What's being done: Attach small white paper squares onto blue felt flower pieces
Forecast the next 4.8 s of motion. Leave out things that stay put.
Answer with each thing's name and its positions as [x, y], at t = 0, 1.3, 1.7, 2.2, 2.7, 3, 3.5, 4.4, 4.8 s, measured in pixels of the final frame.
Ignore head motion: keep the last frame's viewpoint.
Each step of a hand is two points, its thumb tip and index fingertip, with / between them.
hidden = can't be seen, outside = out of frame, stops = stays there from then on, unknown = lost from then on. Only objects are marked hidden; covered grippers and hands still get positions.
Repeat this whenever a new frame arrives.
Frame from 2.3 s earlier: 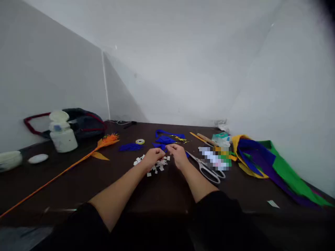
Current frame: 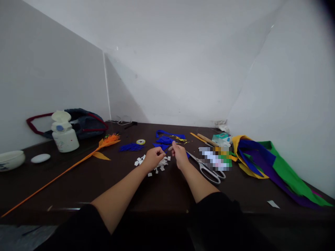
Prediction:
right hand: [173, 143]/[170, 150] [169, 146]/[174, 152] [169, 146]/[173, 152] [171, 145]/[175, 152] [167, 147]/[170, 154] [170, 147]/[173, 154] [167, 147]/[168, 154] [162, 154]/[164, 155] [164, 156]/[165, 156]

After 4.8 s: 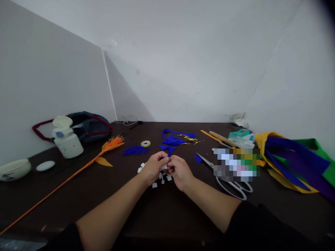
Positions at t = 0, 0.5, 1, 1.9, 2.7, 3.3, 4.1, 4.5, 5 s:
small blue felt flower piece: [169, 160] [165, 155] [169, 157] [172, 158] [171, 159] [170, 158] [145, 150] hidden hidden
small white paper square: hidden hidden hidden hidden hidden hidden [177, 164] [178, 163] [173, 157]
left hand: [170, 158]/[168, 160] [165, 154]/[162, 159] [170, 161]/[167, 166] [170, 163]/[169, 167] [171, 163]/[168, 167] [169, 161]/[167, 166] [148, 151]/[148, 147] [161, 159]/[164, 158] [165, 160]/[166, 158]
right hand: [170, 165]/[172, 164] [179, 153]/[181, 158] [172, 153]/[170, 153] [173, 152]/[175, 157] [171, 154]/[175, 159] [170, 153]/[174, 159] [178, 163]/[177, 161] [179, 160]/[178, 161] [174, 158]/[173, 158]

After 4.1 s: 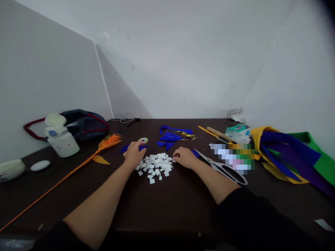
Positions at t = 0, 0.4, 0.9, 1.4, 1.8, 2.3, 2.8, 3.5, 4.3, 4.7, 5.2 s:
small white paper square: [174, 160] [175, 159] [170, 154] [164, 155] stops
left hand: [145, 148]/[145, 144] [158, 156]/[161, 154] [162, 156]/[163, 154] [165, 157]/[164, 158] [163, 158]/[162, 161] [162, 158]/[163, 161] [167, 152]/[168, 155] [167, 155]/[166, 159] [164, 154]/[163, 161] stops
right hand: [175, 159]/[174, 157] [177, 156]/[176, 157] [171, 155]/[170, 154] [168, 156]/[166, 156] [168, 156]/[167, 157] [167, 157]/[166, 157] [171, 154]/[169, 154] [168, 157]/[168, 157] [165, 157]/[162, 156] stops

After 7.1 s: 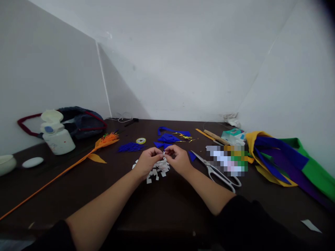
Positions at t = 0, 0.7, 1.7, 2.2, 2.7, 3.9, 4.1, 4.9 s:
left hand: [164, 155]/[163, 156] [164, 155]/[162, 156] [163, 156]/[161, 155] [164, 155]/[162, 154] [165, 157]/[162, 156] [154, 149]/[155, 151] [156, 151]/[157, 152] [162, 153]/[159, 156]
right hand: [167, 155]/[165, 152] [166, 154]/[168, 150] [165, 155]/[163, 153] [166, 155]/[162, 153] [167, 153]/[165, 152] [177, 141]/[179, 146] [176, 146]/[175, 146] [162, 153]/[158, 149]

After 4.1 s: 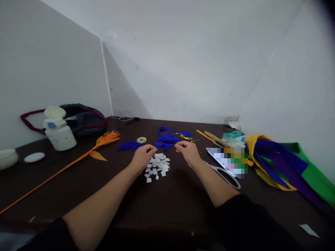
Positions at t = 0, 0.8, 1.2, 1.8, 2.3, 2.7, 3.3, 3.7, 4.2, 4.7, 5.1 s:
left hand: [157, 150]/[158, 152] [163, 152]/[160, 156] [164, 153]/[160, 157] [159, 152]/[161, 151] [168, 162]/[171, 162] [169, 163]/[170, 164] [167, 151]/[167, 150] stops
right hand: [176, 146]/[175, 146] [163, 153]/[159, 148] [164, 153]/[160, 151] [178, 142]/[181, 149] [178, 145]/[178, 147] [176, 147]/[176, 149] [170, 153]/[169, 150] [168, 154]/[167, 151] [169, 151]/[171, 154] [178, 143]/[178, 144] [168, 147]/[167, 148]

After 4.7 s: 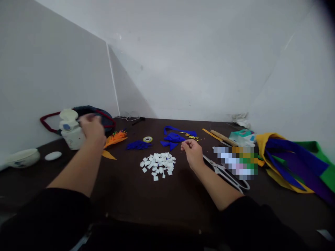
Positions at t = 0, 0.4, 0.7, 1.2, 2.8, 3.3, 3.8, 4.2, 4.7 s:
blue felt triangle: [199, 156] [199, 156] [199, 156] [199, 156] [199, 156] [198, 157] [182, 151] stops
right hand: [184, 143]/[184, 144] [174, 147]/[173, 148] [176, 147]/[173, 147] [173, 151]/[170, 149] [209, 132]/[206, 132] [196, 139]/[195, 140] [189, 142]/[187, 143] [184, 146]/[183, 147] [184, 147]/[182, 148]

